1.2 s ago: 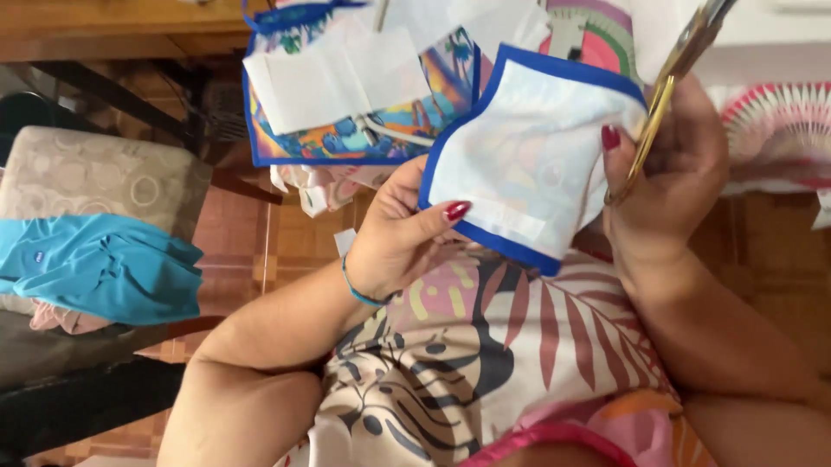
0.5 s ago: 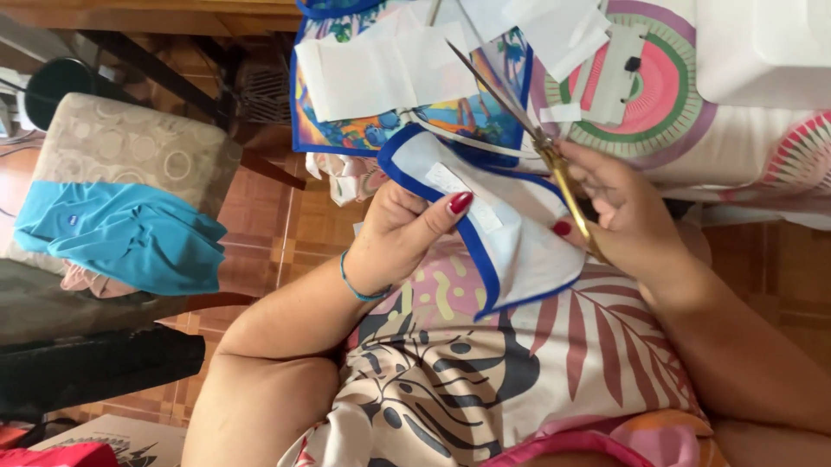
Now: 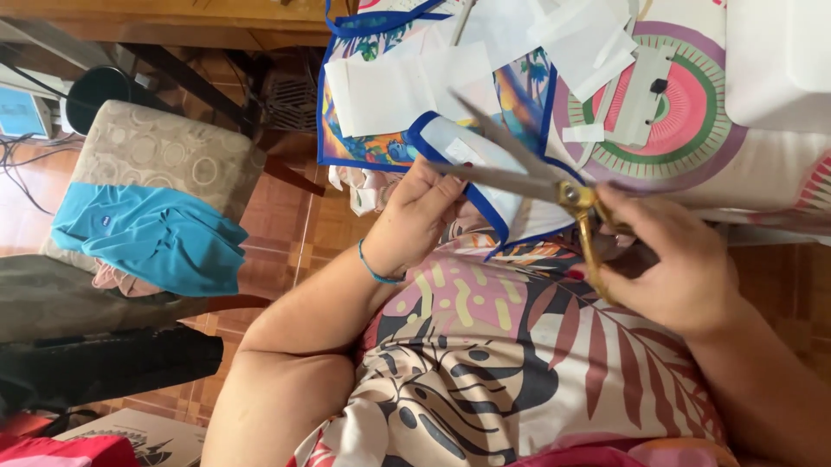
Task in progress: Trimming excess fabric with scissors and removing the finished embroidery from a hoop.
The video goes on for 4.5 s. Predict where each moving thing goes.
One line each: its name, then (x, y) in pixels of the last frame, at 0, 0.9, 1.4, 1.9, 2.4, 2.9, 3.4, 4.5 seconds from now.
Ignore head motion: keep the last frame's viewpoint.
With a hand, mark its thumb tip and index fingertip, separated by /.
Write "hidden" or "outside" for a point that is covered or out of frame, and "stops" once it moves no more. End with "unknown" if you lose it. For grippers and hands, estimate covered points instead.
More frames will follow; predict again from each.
left hand: (464, 169)/(443, 218) (477, 157)/(451, 169) (478, 152)/(461, 171) (484, 156)/(492, 169) (482, 159)/(493, 161) (486, 156)/(463, 175) (484, 157)/(496, 168) (483, 152)/(487, 170)
right hand: (595, 258)/(607, 190) (587, 246)/(611, 186) (587, 249)/(607, 190) (582, 253)/(600, 192) (589, 261)/(592, 200) (587, 253)/(603, 185) (581, 260)/(594, 193) (605, 255)/(598, 196)

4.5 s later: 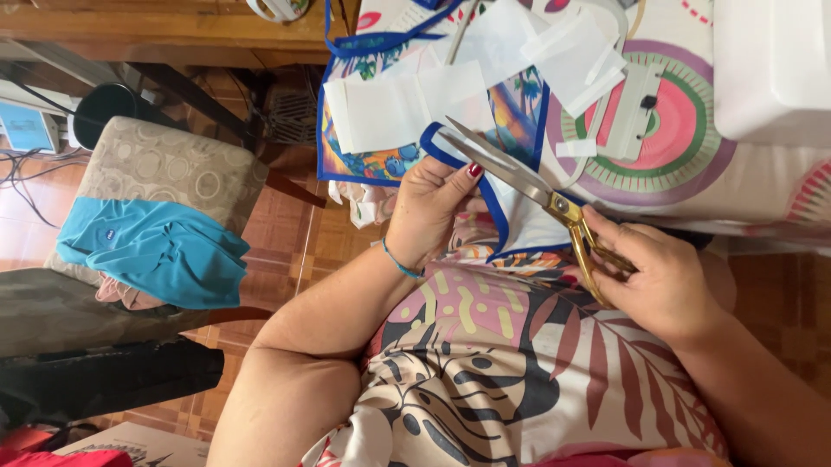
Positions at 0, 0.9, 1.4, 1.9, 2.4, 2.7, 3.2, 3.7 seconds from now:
gold-handled scissors: (558, 205) (558, 186) (564, 163) (563, 145) (571, 127) (612, 105) (677, 107) (699, 99)
blue-trimmed fabric piece with white back: (506, 195) (522, 187) (532, 168) (536, 163) (536, 159) (535, 153) (508, 141) (602, 114)
left hand: (476, 168)/(480, 186) (490, 161)/(476, 170) (501, 138)/(485, 147) (504, 109)/(479, 130) (503, 106)/(488, 127) (497, 109)/(500, 126) (476, 108)/(491, 100) (589, 237)/(608, 187)
right hand: (598, 267)/(589, 210) (577, 253)/(586, 190) (576, 233)/(595, 170) (574, 209)/(580, 146) (580, 193)/(583, 134) (613, 164)/(607, 125) (670, 156)/(679, 145) (614, 173)/(580, 142)

